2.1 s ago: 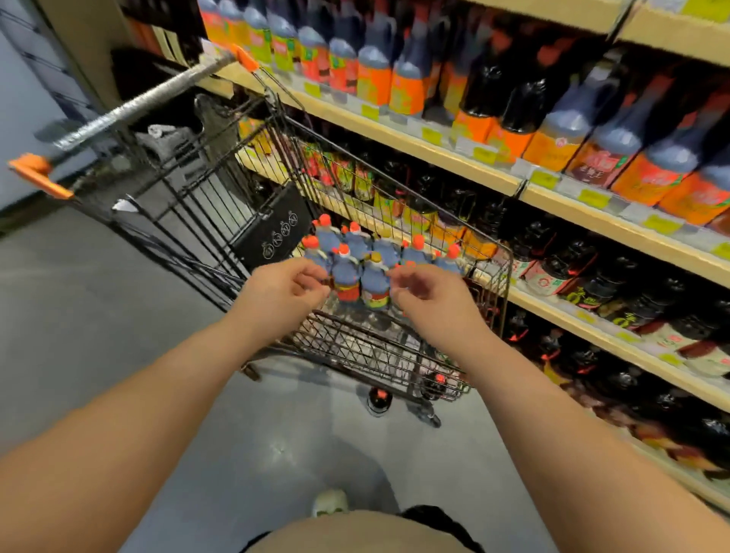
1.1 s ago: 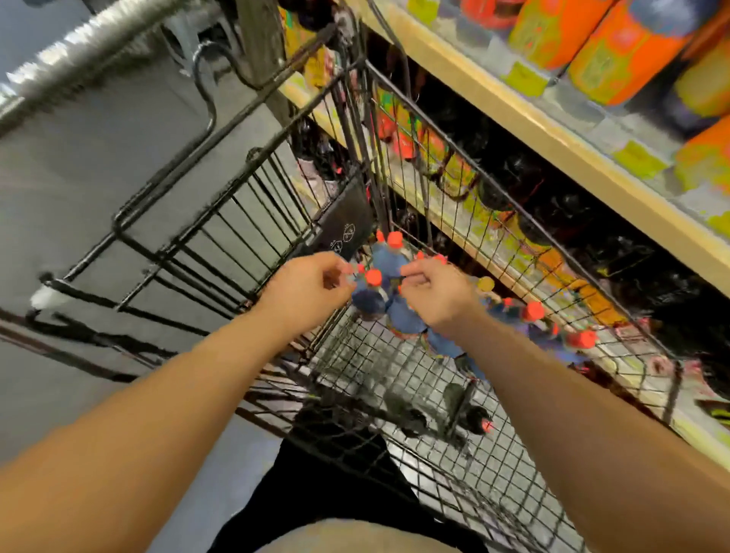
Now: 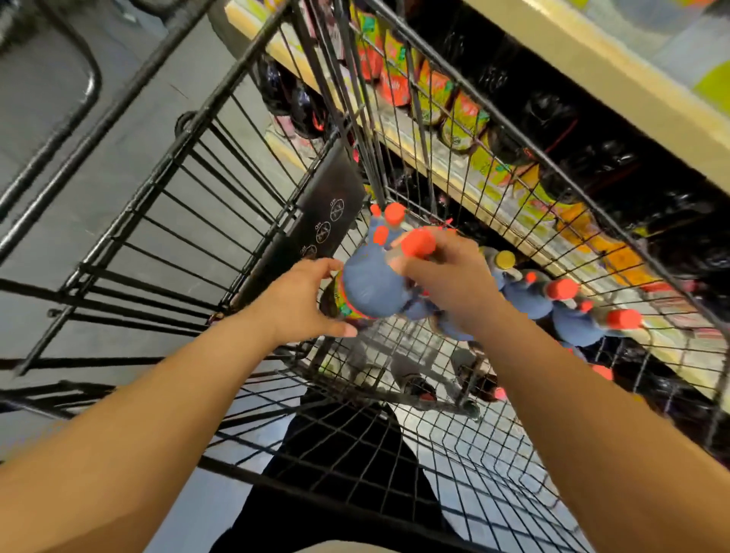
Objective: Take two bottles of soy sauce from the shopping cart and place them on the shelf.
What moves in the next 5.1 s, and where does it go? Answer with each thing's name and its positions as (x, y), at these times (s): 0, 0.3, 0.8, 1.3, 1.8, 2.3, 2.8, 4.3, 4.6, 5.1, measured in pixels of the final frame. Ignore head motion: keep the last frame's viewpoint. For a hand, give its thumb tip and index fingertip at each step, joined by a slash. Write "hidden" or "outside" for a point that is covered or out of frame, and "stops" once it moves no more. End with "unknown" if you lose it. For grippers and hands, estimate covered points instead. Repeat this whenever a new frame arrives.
soy sauce bottle with red cap and brown label: (373, 279) (401, 279) (428, 260) (472, 254) (480, 243) (487, 244) (486, 265) outside outside outside
soy sauce bottle with red cap and brown label: (384, 226) (384, 226) (384, 226) (384, 226) (391, 234) (392, 235) (379, 232) outside outside outside
left hand: (363, 337)/(344, 273) (392, 354)/(388, 267) (437, 331)/(412, 275) (413, 314)/(423, 257) (397, 257)/(376, 218) (415, 256)/(388, 226) (401, 267)/(369, 223) outside outside outside
right hand: (396, 261)/(400, 262) (452, 247)/(454, 243) (442, 243)/(436, 244) (470, 227)/(500, 230) (472, 221)/(505, 216) (482, 229)/(505, 222) (488, 250)/(507, 243) outside outside outside

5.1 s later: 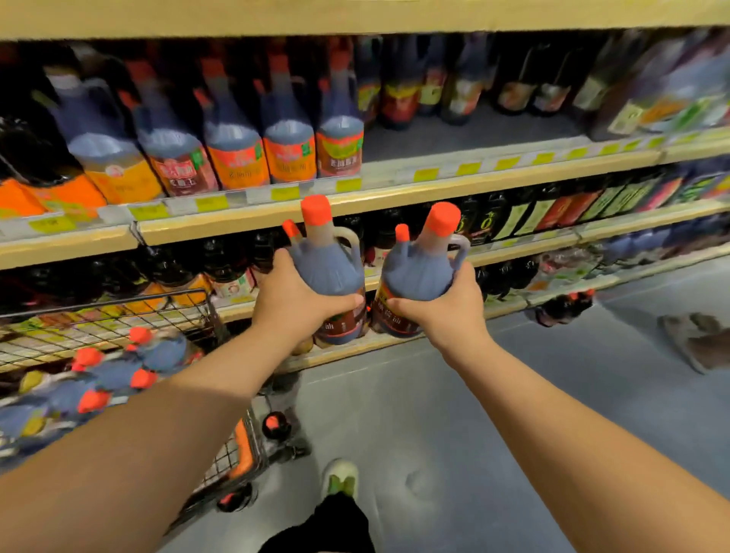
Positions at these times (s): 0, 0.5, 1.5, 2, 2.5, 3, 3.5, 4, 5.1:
soy sauce bottle with red cap and brown label: (415, 279) (473, 172) (466, 120) (447, 111) (442, 113) (423, 114) (406, 108) (395, 96) hidden
soy sauce bottle with red cap and brown label: (330, 277) (396, 178) (423, 122) (401, 114) (402, 117) (394, 119) (392, 119) (392, 119) (391, 125)
left hand: (362, 293)/(307, 259) (421, 204)/(375, 167) (442, 137)/(405, 114) (426, 121)/(372, 108) (416, 145)/(374, 119) (405, 156)/(388, 115) (396, 163)/(384, 120) (392, 165)/(386, 123) (444, 262)/(431, 239)
right hand: (396, 302)/(429, 265) (448, 197)/(487, 161) (454, 144)/(477, 104) (436, 127)/(450, 107) (436, 156)/(452, 129) (426, 149)/(442, 135) (412, 161)/(415, 142) (395, 166)/(388, 156) (483, 242)/(469, 234)

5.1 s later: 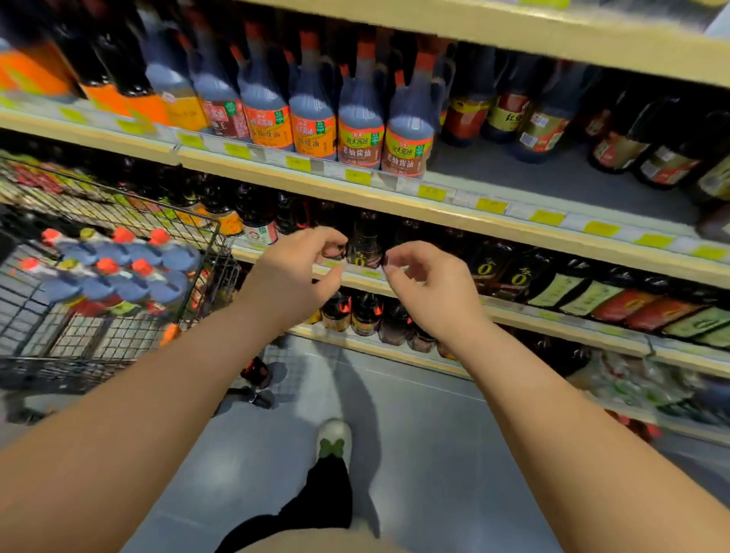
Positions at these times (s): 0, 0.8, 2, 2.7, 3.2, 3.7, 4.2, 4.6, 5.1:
soy sauce bottle with white collar and red-yellow label: (57, 286) (57, 286) (57, 286) (57, 286) (47, 281) outside outside outside outside
left hand: (338, 266)/(342, 240) outside outside outside outside outside outside outside outside
right hand: (389, 265)/(386, 252) outside/(2, 345) outside (1, 257)/(1, 256) (33, 274)/(57, 259) outside outside outside outside/(5, 209)

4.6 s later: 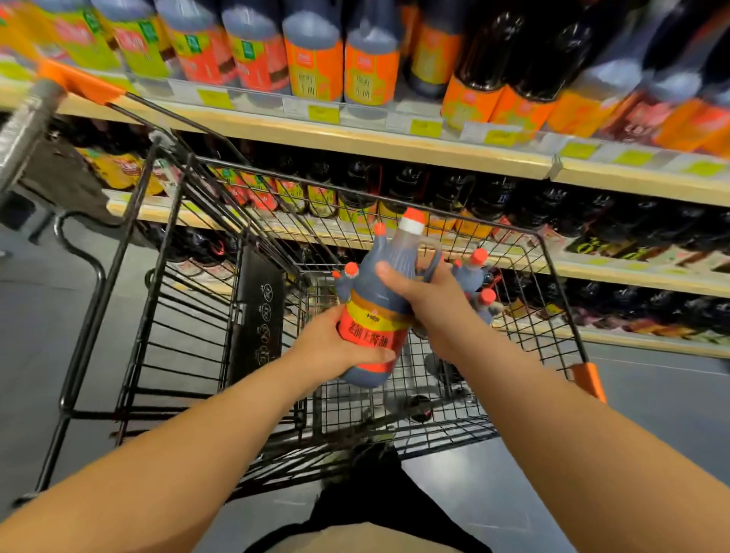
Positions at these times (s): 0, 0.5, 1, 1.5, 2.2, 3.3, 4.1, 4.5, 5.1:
soy sauce bottle with white collar and red-yellow label: (380, 306) (416, 293) (424, 277) (420, 279) (433, 288) (714, 407) outside outside outside
soy sauce bottle with white collar and red-yellow label: (346, 283) (346, 283) (353, 284) (353, 283) (356, 302) (597, 366) outside outside outside
left hand: (391, 357)/(376, 318) (419, 338)/(410, 308) (360, 293)/(334, 279) (366, 289)/(352, 279) (376, 290)/(347, 291) (651, 371)/(601, 325) outside outside outside
right hand: (373, 266)/(385, 259) (399, 284)/(418, 261) (410, 264)/(432, 247) (408, 276)/(428, 255) (419, 279)/(441, 256) (729, 411)/outside outside outside outside

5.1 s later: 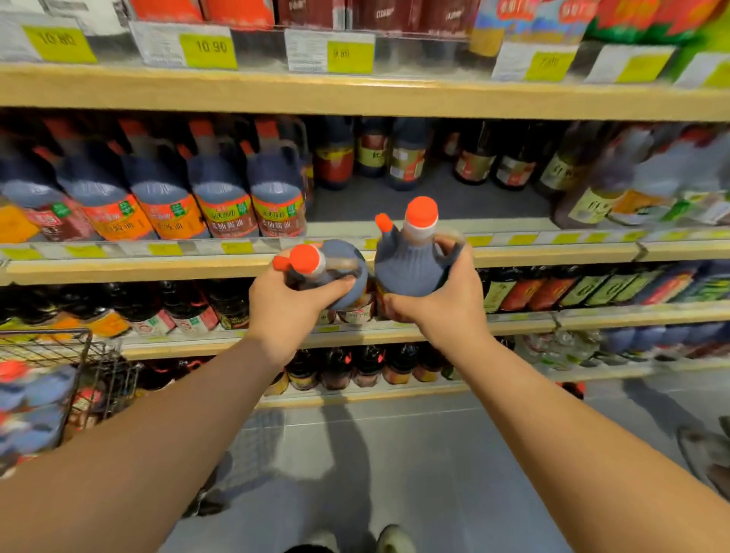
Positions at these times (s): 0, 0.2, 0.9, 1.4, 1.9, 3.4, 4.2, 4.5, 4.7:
soy sauce bottle with white collar and red-yellow label: (411, 262) (407, 241) (412, 204) (406, 189) (400, 184) (359, 169) (341, 143) stops
soy sauce bottle with white collar and red-yellow label: (333, 274) (334, 251) (353, 209) (350, 191) (343, 182) (325, 186) (333, 191) stops
left hand: (349, 279)/(334, 260) (347, 259)/(322, 224) (372, 220)/(348, 189) (374, 181)/(338, 183) (376, 200)/(320, 171) (345, 220)/(332, 184) (321, 234)/(319, 206) (290, 266)/(289, 259) (272, 296)/(274, 289)
right hand: (391, 297)/(425, 251) (386, 272)/(426, 229) (393, 222)/(434, 180) (387, 206)/(422, 177) (381, 202)/(421, 175) (356, 233)/(375, 180) (364, 227)/(361, 221) (331, 264)/(327, 263) (307, 292)/(300, 289)

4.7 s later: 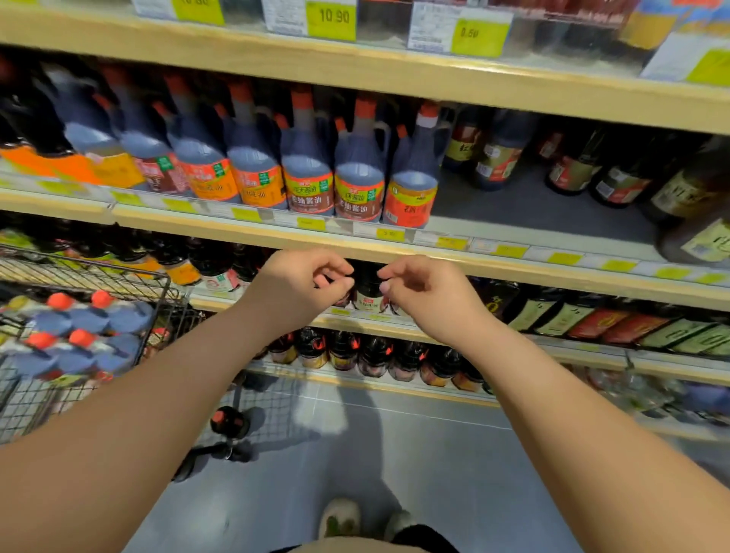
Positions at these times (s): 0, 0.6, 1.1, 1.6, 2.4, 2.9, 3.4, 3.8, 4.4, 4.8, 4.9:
soy sauce bottle with yellow cap: (32, 360) (32, 360) (32, 360) (32, 360) (32, 360) (32, 360) (29, 356) (22, 366) outside outside outside
left hand: (346, 279)/(348, 272) (193, 447)/(205, 442) outside outside outside outside outside outside outside outside outside
right hand: (381, 282)/(375, 277) (267, 415)/(257, 414) outside outside outside outside outside/(16, 334) outside/(6, 351) outside outside outside

